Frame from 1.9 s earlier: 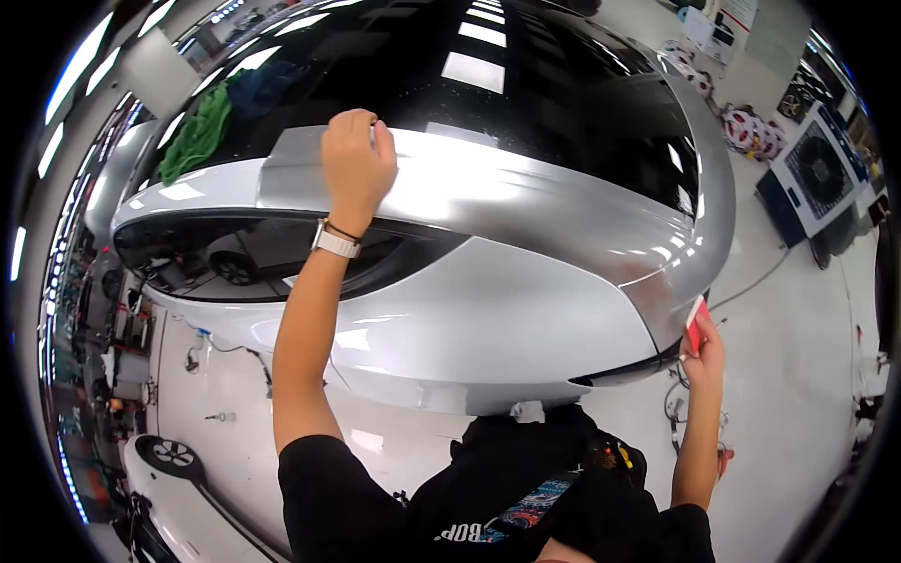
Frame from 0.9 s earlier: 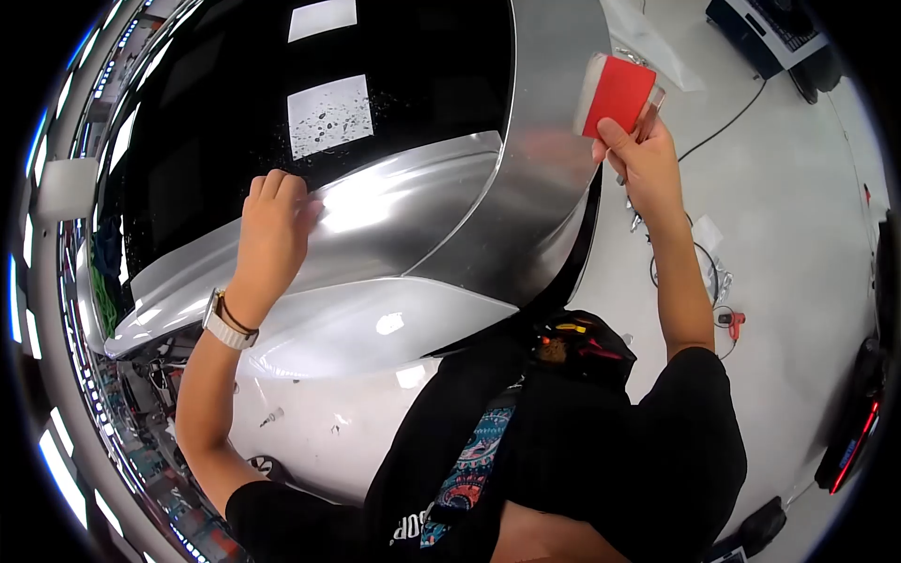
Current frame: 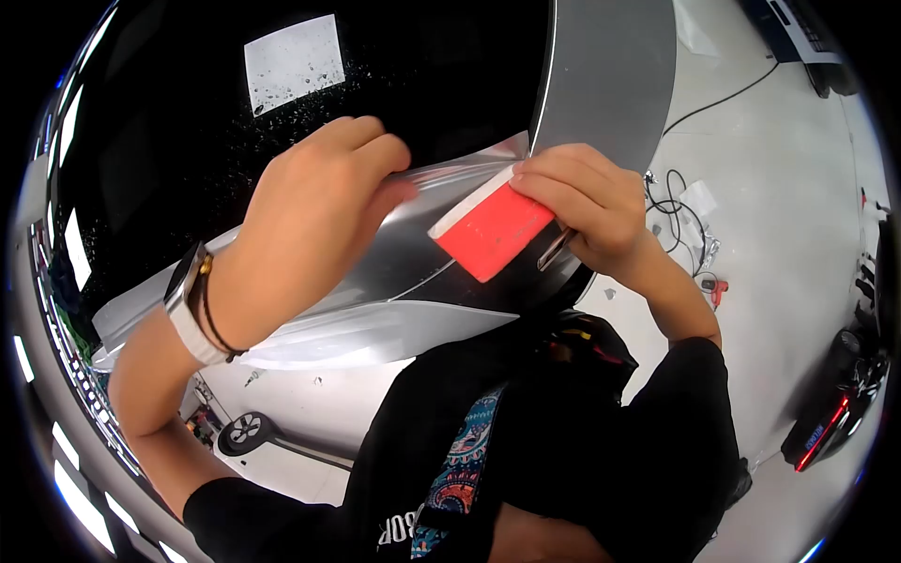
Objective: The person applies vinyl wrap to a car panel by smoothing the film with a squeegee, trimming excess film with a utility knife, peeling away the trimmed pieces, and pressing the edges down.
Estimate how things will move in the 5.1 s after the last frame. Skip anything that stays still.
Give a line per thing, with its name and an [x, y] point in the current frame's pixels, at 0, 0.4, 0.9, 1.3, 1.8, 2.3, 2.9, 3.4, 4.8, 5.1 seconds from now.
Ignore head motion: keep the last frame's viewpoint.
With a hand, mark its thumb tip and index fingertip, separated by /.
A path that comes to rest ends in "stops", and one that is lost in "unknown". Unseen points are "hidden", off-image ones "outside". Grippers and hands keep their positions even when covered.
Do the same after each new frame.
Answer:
red squeegee with white felt edge: [491, 225] [485, 210] [484, 221] [411, 226] [443, 222] [313, 291] [461, 223] [353, 265] hidden hidden
silver utility knife: [558, 246] [548, 243] [556, 238] [479, 255] [509, 246] [354, 293] [503, 226] [378, 262] [315, 267] [245, 293]
silver vinyl wrap film: [394, 246] [404, 233] [382, 237] [329, 249] [324, 260] [300, 322] [358, 278] [377, 290] [337, 293] [294, 320]
left hand: [392, 184]/[389, 156] [404, 168]/[393, 164] [330, 200]/[318, 181] [288, 210]/[277, 192] [265, 235]/[255, 233] [275, 280]/[261, 268] [252, 293]/[231, 292] [241, 299]/[232, 298] [200, 311]/[196, 314] [204, 317]/[200, 317]
right hand: [545, 197]/[527, 175] [547, 190]/[525, 167] [541, 186]/[512, 164] [483, 195]/[438, 172] [502, 194]/[471, 178] [368, 265]/[344, 260] [516, 215]/[498, 213] [392, 252]/[380, 251] [323, 263]/[318, 261] [272, 273]/[271, 269]

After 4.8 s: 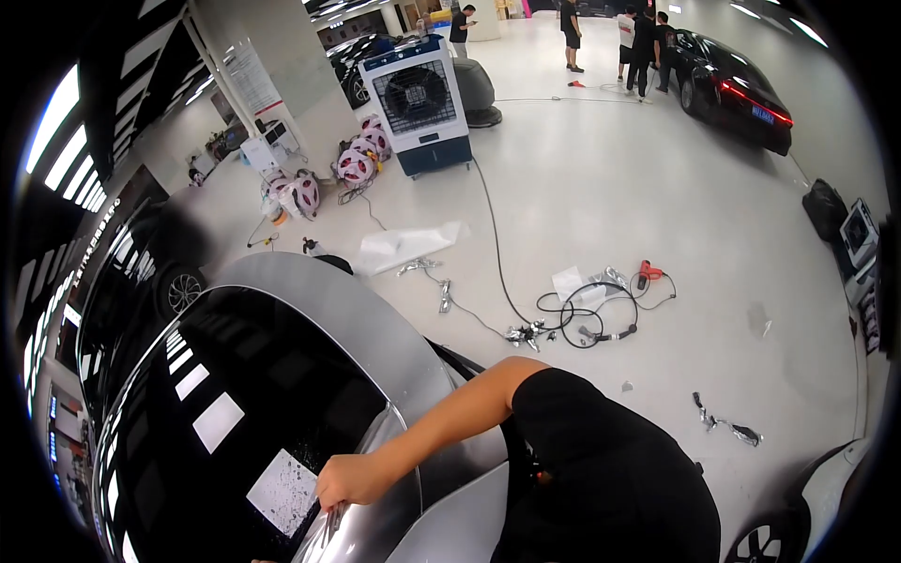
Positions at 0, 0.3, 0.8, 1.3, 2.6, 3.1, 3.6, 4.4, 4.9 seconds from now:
red squeegee with white felt edge: hidden hidden [327, 519] outside outside outside outside outside outside
silver utility knife: [335, 518] [316, 562] [347, 504] outside hidden outside outside outside outside
silver vinyl wrap film: [363, 532] [352, 560] outside outside outside outside outside outside outside
right hand: [338, 514]/[334, 513] [324, 544]/[322, 542] [337, 504]/[319, 508] outside [313, 561]/[294, 562] outside outside outside outside

